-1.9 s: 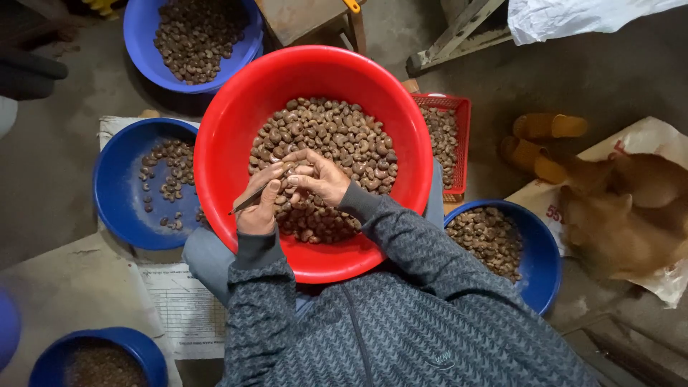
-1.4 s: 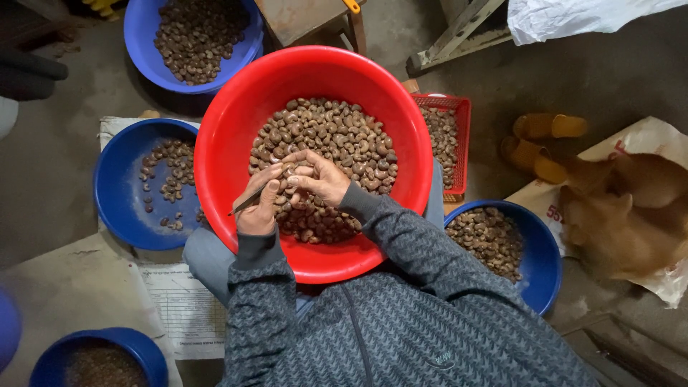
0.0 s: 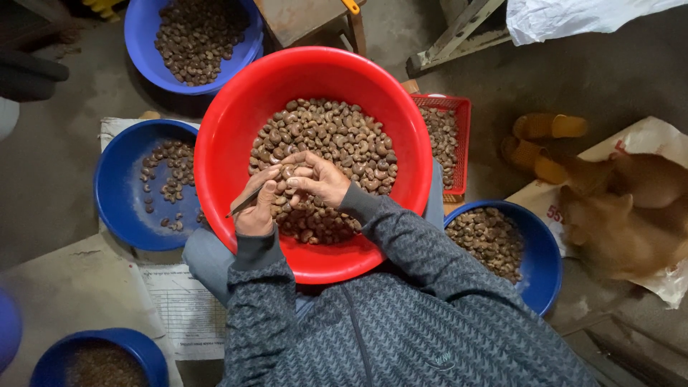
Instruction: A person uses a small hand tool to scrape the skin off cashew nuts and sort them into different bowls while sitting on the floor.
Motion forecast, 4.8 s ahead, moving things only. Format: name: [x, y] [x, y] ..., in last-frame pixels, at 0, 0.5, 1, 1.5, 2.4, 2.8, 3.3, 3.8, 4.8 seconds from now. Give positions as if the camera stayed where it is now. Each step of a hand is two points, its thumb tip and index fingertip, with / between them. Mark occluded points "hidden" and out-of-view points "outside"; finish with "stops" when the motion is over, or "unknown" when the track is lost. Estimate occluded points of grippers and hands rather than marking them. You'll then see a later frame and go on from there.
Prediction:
small metal scraping knife: [252, 199] [251, 198] [254, 197] [253, 198] [252, 198] [251, 198] [252, 198] [250, 197] [229, 205]
left hand: [274, 182]/[277, 173] [277, 182]/[279, 172] [280, 183]/[283, 172] [279, 183]/[280, 172] [278, 183]/[279, 172] [273, 181]/[274, 172] [279, 183]/[281, 174] [272, 182]/[275, 171] [242, 192]/[244, 181]
right hand: [291, 179]/[284, 158] [293, 178]/[285, 159] [292, 176]/[283, 156] [293, 177]/[283, 159] [293, 178]/[284, 160] [292, 178]/[283, 161] [293, 177]/[284, 160] [291, 177]/[282, 160] [473, 221]/[476, 219]

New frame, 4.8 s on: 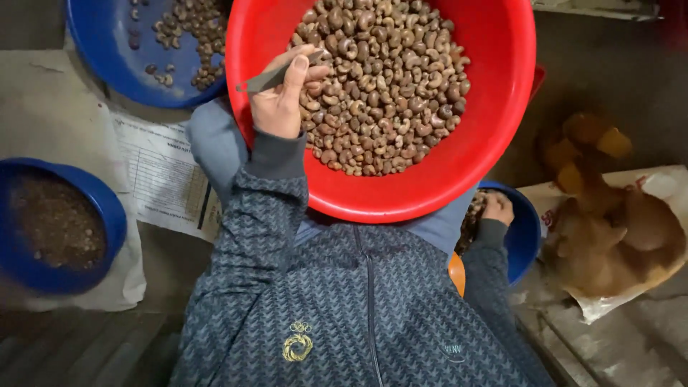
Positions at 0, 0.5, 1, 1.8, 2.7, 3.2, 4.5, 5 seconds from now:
small metal scraping knife: [277, 74] [268, 70] [270, 68] [296, 68] [313, 80] [313, 81] [316, 87] [314, 87]
brown cashew nut: hidden hidden hidden [345, 57] [353, 66] [359, 66] stops
left hand: [301, 64]/[306, 50] [296, 58]/[298, 43] [295, 56]/[302, 44] [329, 57]/[333, 48] [349, 76]/[353, 68] stops
right hand: [492, 195]/[496, 193] [570, 151]/[591, 140] [372, 31]/[367, 1] [354, 66]/[353, 55] [351, 78]/[356, 47] stops

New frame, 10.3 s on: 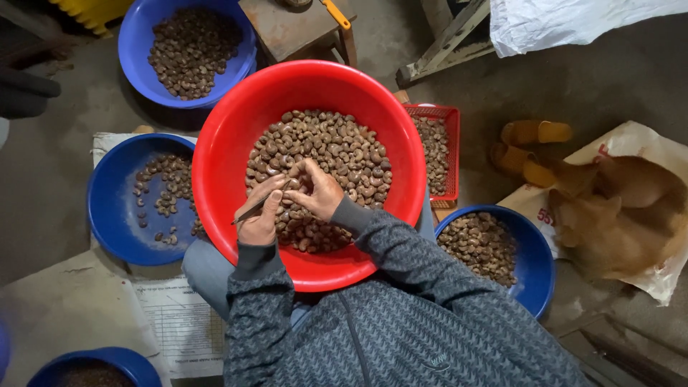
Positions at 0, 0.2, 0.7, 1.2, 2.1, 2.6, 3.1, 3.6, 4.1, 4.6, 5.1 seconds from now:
brown cashew nut: [292, 184] [293, 184] [294, 184] [295, 183] [295, 184] [295, 185] [293, 186] [295, 185] [330, 176] hidden hidden
right hand: [287, 193]/[294, 175] [288, 191]/[293, 173] [289, 191]/[295, 174] [288, 191]/[294, 174] [288, 190]/[296, 175] [289, 191]/[297, 176] [287, 193]/[294, 176] [290, 193]/[296, 176] [320, 183]/[330, 168] [472, 210]/[483, 207] [484, 194]/[501, 186]

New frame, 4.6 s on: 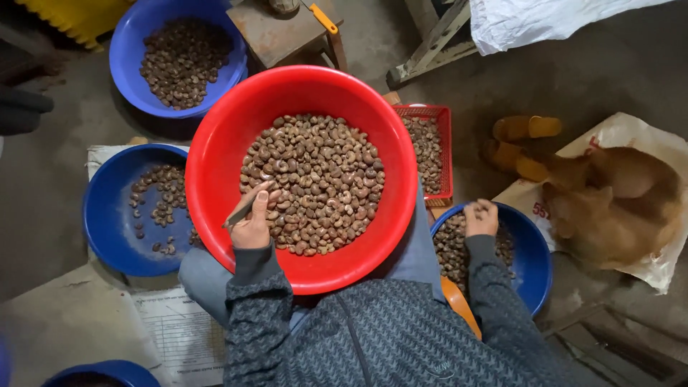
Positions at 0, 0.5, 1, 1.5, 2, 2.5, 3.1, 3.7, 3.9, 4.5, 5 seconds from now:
left hand: [264, 194]/[266, 185] [262, 194]/[264, 184] [250, 193]/[251, 185] [253, 193]/[254, 185] [253, 195]/[252, 185] [264, 191]/[266, 180] [271, 194]/[272, 184] [275, 196]/[275, 187] [274, 196]/[275, 186] [271, 195]/[273, 184] [268, 194]/[269, 183]
right hand: [469, 206]/[479, 202] [478, 188]/[496, 180] [288, 190]/[277, 169] [288, 211]/[281, 196] [276, 191]/[273, 183] [283, 186]/[283, 174] [281, 191]/[280, 174] stops

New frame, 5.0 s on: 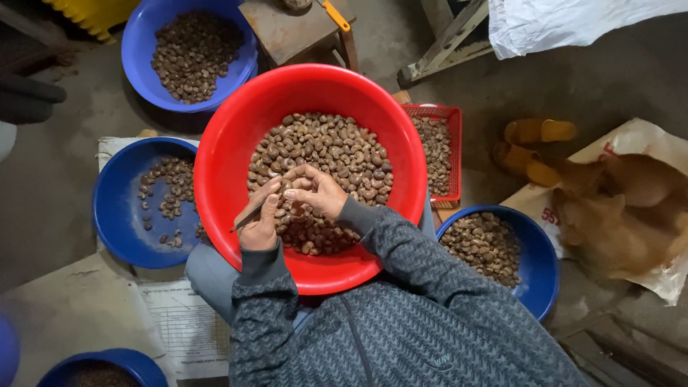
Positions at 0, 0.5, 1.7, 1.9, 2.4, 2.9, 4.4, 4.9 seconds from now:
small metal scraping knife: [255, 211] [256, 210] [254, 210] [253, 209] [249, 209] [230, 216] [247, 227] [261, 220]
brown cashew nut: [286, 185] [287, 185] [289, 184] [291, 186] [460, 182] hidden hidden hidden
left hand: [276, 195]/[278, 184] [275, 195]/[277, 184] [273, 194]/[277, 184] [274, 193]/[276, 185] [265, 193]/[268, 185] [246, 201]/[249, 189] [267, 208]/[268, 198] [278, 205]/[281, 195]
right hand: [290, 192]/[289, 176] [291, 192]/[288, 175] [291, 191]/[288, 174] [294, 194]/[291, 175] [461, 183]/[467, 175] [489, 208]/[497, 202] [298, 199]/[298, 190] [296, 195]/[296, 186]

